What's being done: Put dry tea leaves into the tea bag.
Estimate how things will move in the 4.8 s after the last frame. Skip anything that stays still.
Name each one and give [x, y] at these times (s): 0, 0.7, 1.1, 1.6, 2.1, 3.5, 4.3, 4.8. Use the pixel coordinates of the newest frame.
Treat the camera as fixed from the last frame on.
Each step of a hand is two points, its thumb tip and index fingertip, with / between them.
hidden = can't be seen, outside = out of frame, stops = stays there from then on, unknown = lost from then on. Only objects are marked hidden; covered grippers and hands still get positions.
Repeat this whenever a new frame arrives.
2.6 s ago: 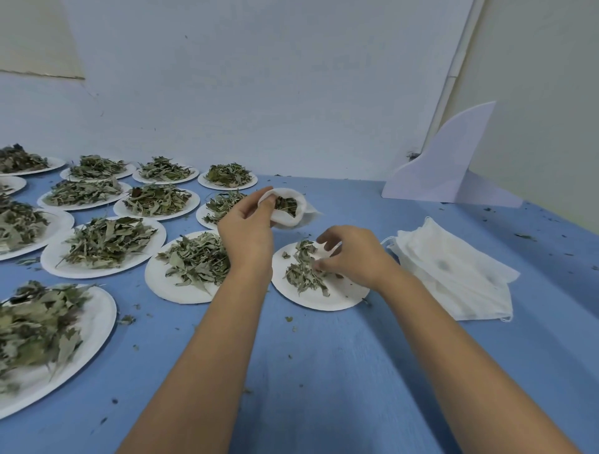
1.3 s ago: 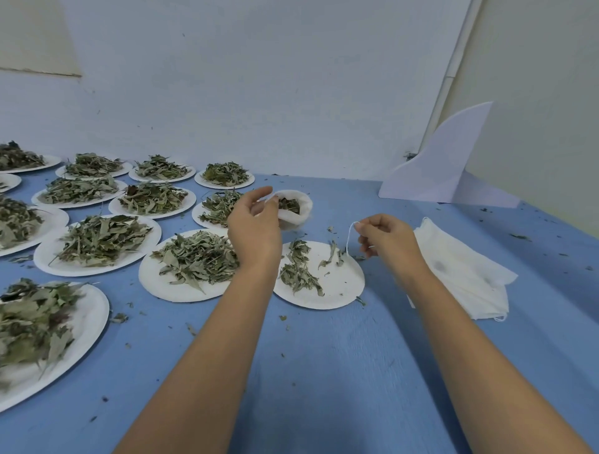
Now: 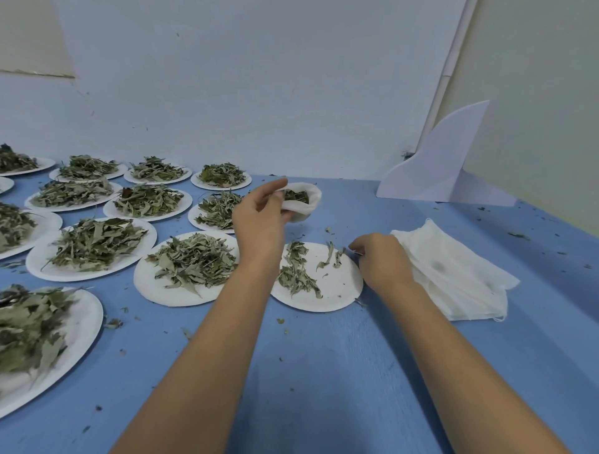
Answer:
white drawstring tea bag: [300, 199] [296, 202] [297, 202] [300, 203] [305, 203] [290, 205] [295, 212] [307, 220]
bunch of dry tea leaves: [299, 271] [299, 271] [299, 271] [299, 271] [299, 271] [314, 276] [307, 271] [330, 245]
left hand: [276, 194]/[287, 180] [272, 198]/[282, 184] [273, 199]/[282, 184] [277, 198]/[287, 184] [281, 199]/[292, 185] [263, 203]/[273, 187] [268, 211]/[279, 195] [288, 217]/[297, 205]
right hand: [366, 254]/[358, 251] [371, 222]/[362, 212] [380, 224]/[365, 206] [364, 229]/[350, 237] [356, 230]/[347, 235] [292, 263]/[304, 234] [307, 270]/[296, 260] [324, 236]/[317, 225]

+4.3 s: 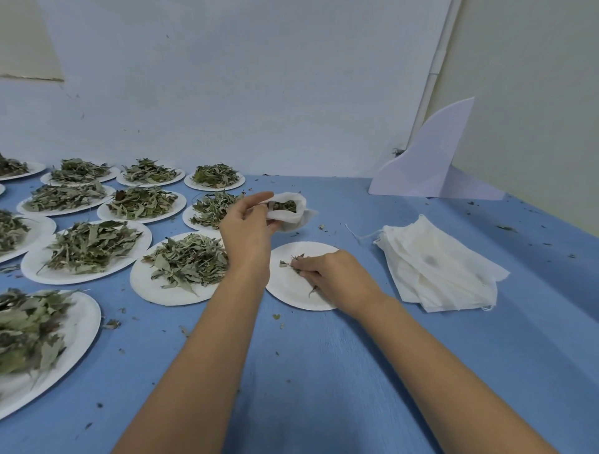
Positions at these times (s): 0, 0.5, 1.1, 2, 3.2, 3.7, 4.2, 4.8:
white drawstring tea bag: [288, 210] [300, 218] [321, 229] [307, 231] [303, 217] [306, 225] [309, 230] [295, 222]
bunch of dry tea leaves: [301, 268] [322, 241] [336, 240] [317, 234] [308, 228] [309, 227] [316, 233] [296, 225]
left hand: [262, 209]/[272, 194] [282, 215]/[290, 203] [322, 220]/[325, 213] [318, 236]/[316, 215] [304, 223]/[299, 214] [307, 222]/[298, 217] [319, 227]/[309, 225] [295, 219]/[284, 214]
right hand: [301, 266]/[290, 257] [317, 233]/[310, 222] [333, 225]/[325, 218] [320, 226]/[309, 239] [335, 221]/[331, 199] [315, 226]/[311, 217] [321, 230]/[321, 227] [305, 231]/[302, 214]

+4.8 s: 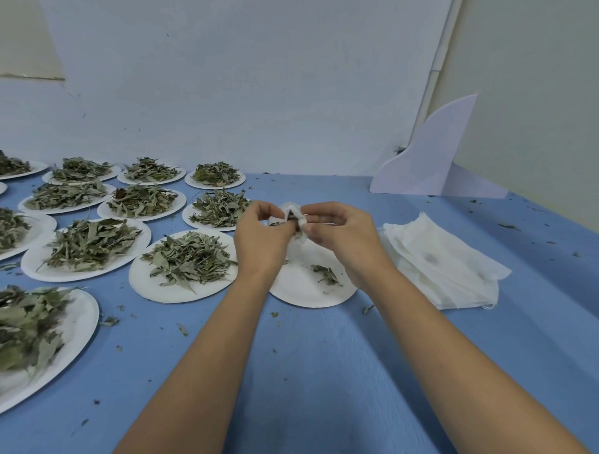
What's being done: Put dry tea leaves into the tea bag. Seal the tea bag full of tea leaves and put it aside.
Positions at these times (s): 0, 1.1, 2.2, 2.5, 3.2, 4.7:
white drawstring tea bag: [293, 220] [280, 187] [272, 203] [286, 213] [295, 216] [298, 216]
bunch of dry tea leaves: [294, 223] [278, 183] [271, 200] [288, 212] hidden [296, 219]
left hand: [294, 217]/[282, 211] [271, 176]/[259, 177] [252, 197]/[258, 198] [268, 207]/[273, 202] [301, 218]/[293, 209] [292, 225]/[284, 208]
right hand: [303, 228]/[300, 211] [328, 265]/[310, 270] [295, 254]/[295, 264] [299, 212]/[295, 211] [306, 220]/[296, 215] [310, 216]/[315, 206]

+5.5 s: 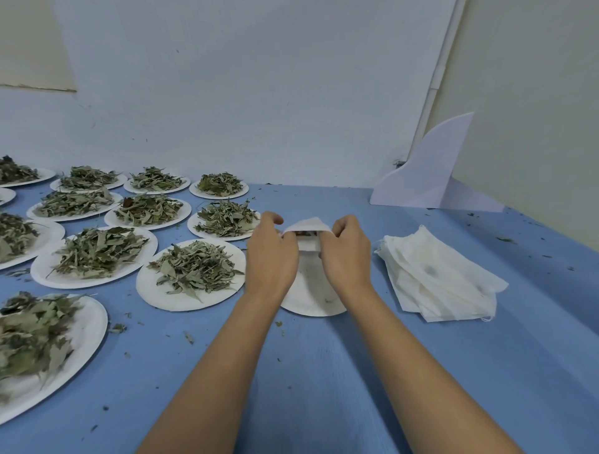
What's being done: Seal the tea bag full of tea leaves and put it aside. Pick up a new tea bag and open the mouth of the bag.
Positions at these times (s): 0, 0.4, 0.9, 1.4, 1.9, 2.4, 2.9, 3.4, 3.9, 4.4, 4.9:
white drawstring tea bag: [308, 233] [315, 213] [332, 172] [341, 206] [351, 205] stops
white drawstring tea bag: [455, 262] [455, 262] [455, 262] [455, 262] [455, 262] [446, 264] [385, 197] [320, 202] [314, 228] [306, 230] [312, 232]
bunch of dry tea leaves: [307, 233] [318, 228] [330, 223] [339, 219] [344, 220] [344, 220] [344, 220] [344, 220] [344, 220] [344, 220] hidden
left hand: [285, 233]/[287, 220] [292, 226]/[307, 199] [320, 190]/[321, 181] [320, 216]/[330, 203] [396, 241]/[396, 241] [393, 249]/[383, 243] [356, 206]/[346, 210] [297, 209]/[302, 205] [291, 225]/[296, 221] [287, 220]/[284, 222] [301, 222]/[300, 224]
right hand: [327, 234]/[331, 234] [326, 230]/[313, 203] [350, 187]/[343, 169] [347, 201]/[348, 191] [432, 240]/[421, 227] [424, 244]/[412, 231] [422, 214]/[409, 202] [321, 203]/[330, 185] [331, 225]/[333, 224] [353, 233]/[354, 231] [323, 223]/[325, 223]

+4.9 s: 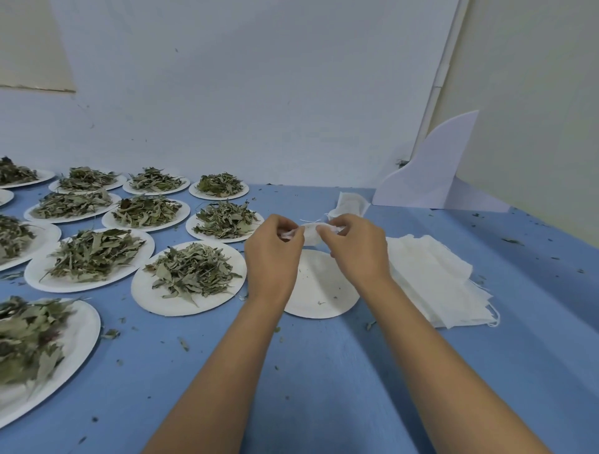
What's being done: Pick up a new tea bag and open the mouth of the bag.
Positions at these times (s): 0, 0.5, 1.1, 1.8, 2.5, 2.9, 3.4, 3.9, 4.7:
white drawstring tea bag: [312, 234] [311, 231] [320, 225] [309, 225] [310, 228] [298, 235] [299, 238] [304, 229] [212, 192]
bunch of dry tea leaves: [193, 270] [193, 270] [193, 270] [193, 270] [193, 270] [193, 270] [193, 270] [193, 270] [210, 270]
left hand: [300, 224]/[299, 226] [291, 228]/[291, 225] [307, 223]/[312, 226] [312, 221]/[301, 222] [286, 236]/[292, 219] [275, 225]/[272, 208] [278, 222]/[281, 232] [294, 229]/[294, 212] [179, 184]/[187, 172]
right hand: [324, 225]/[325, 225] [332, 228]/[334, 224] [332, 225]/[331, 225] [320, 223]/[317, 237] [336, 235]/[327, 212] [315, 242]/[315, 215] [304, 239]/[300, 226] [298, 241]/[306, 225] [237, 252]/[255, 248]

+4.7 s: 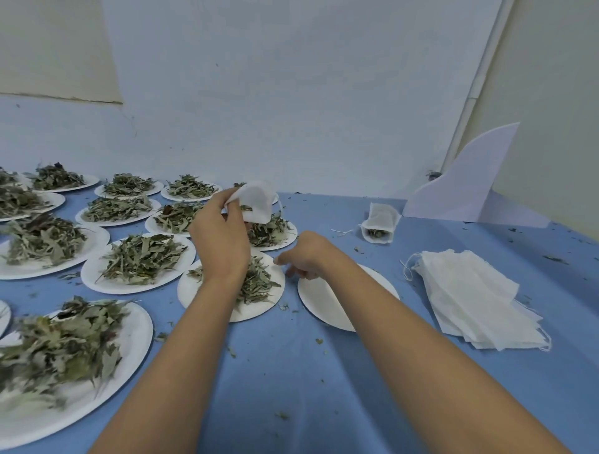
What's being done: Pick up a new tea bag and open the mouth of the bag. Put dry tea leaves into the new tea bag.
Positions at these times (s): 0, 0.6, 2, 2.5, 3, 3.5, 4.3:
white drawstring tea bag: [255, 201] [248, 202] [310, 236] [302, 222] stops
white paper plate: [231, 286] [240, 284] [351, 291] stops
bunch of dry tea leaves: [251, 278] [255, 277] [356, 284] [332, 278] stops
left hand: [228, 195]/[234, 182] [223, 195]/[233, 187] [291, 235]/[294, 234] [276, 219]/[284, 214] [273, 217]/[282, 216] [275, 220]/[292, 228] [272, 222]/[285, 231]
right hand: [276, 261]/[295, 258] [291, 271]/[297, 268] [390, 269]/[396, 278] [319, 275]/[325, 255] [346, 281]/[329, 267] [315, 268]/[332, 280] [335, 288]/[333, 265]

